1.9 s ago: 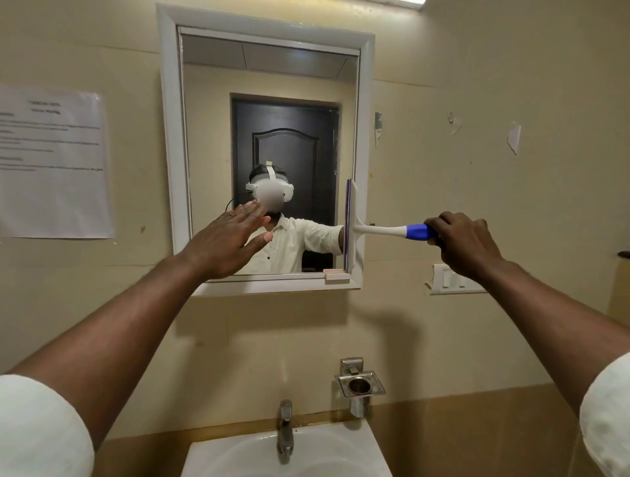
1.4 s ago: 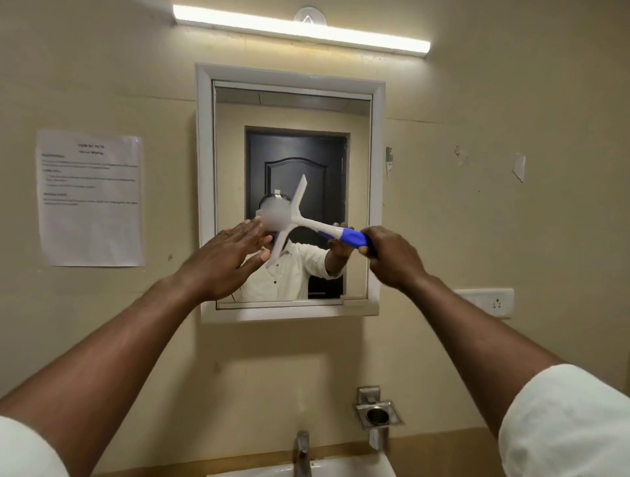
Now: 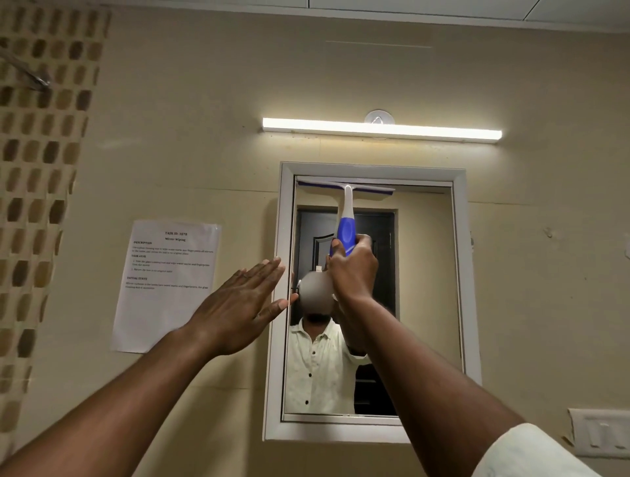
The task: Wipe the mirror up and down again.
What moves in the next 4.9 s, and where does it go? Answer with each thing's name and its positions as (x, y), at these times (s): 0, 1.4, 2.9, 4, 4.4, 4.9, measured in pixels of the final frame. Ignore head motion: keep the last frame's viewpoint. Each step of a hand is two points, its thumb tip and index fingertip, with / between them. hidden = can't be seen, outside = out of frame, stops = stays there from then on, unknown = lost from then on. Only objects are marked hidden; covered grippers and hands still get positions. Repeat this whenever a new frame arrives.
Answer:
white squeegee with blue handle: (348, 216) (347, 368) (392, 216) (413, 327) (427, 445) outside
left hand: (285, 300)/(283, 257) (288, 373)/(284, 324) (316, 333)/(312, 287) (327, 372)/(324, 324) (330, 411)/(326, 353) (337, 419)/(331, 361)
right hand: (334, 240)/(350, 232) (339, 409)/(353, 390) (383, 238)/(393, 234) (407, 362)/(412, 348) outside/(431, 470) outside

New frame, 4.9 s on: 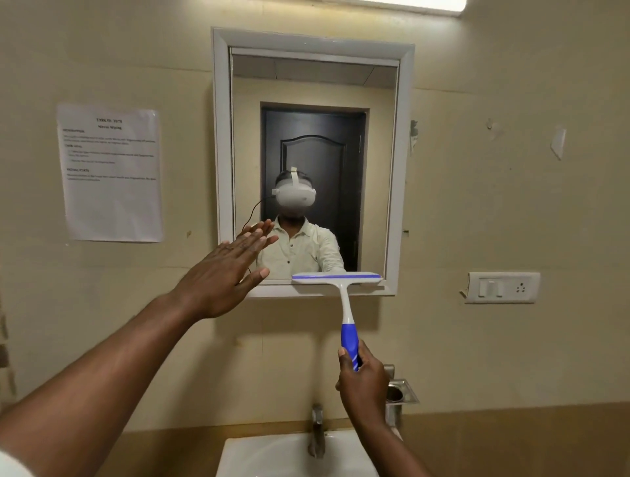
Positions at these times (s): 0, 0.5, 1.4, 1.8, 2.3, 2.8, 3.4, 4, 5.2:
white squeegee with blue handle: (348, 318) (369, 123) (370, 109) (366, 141) (361, 181) (355, 247) (353, 314) (354, 316) (294, 255)
left hand: (266, 270)/(265, 230) (280, 235)/(280, 197) (296, 214)/(297, 176) (292, 234)/(296, 198) (286, 253)/(291, 213) (278, 273)/(277, 230) (272, 294)/(271, 250) (289, 303)/(286, 260) (286, 274)/(302, 284)
right hand: (343, 350)/(343, 343) (364, 150)/(367, 151) (361, 136)/(373, 128) (356, 166)/(361, 162) (354, 206)/(357, 203) (348, 272)/(351, 266) (346, 341)/(346, 336) (349, 343)/(350, 339) (294, 282)/(291, 284)

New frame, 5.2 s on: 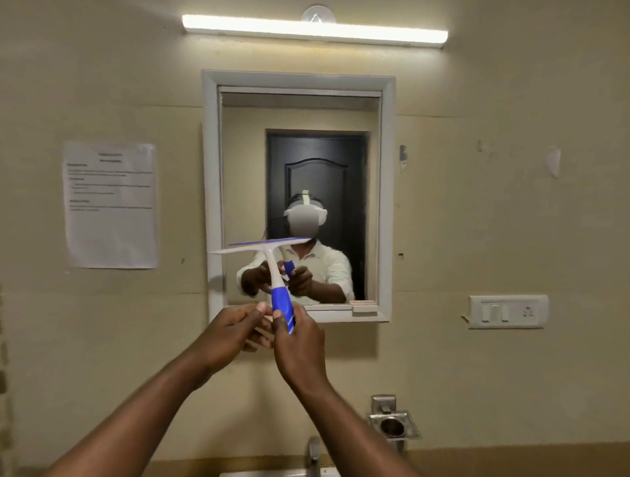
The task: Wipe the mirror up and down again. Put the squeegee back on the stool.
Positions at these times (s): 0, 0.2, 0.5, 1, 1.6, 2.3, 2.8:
white squeegee with blue handle: (278, 282) (232, 287) (174, 304) (114, 351) outside outside outside
left hand: (266, 302)/(283, 312) (227, 306)/(243, 318) (176, 327)/(184, 339) (119, 411)/(130, 379) outside outside outside
right hand: (276, 310)/(275, 311) (238, 313)/(230, 316) (186, 327)/(176, 338) (122, 373)/(112, 380) outside outside outside

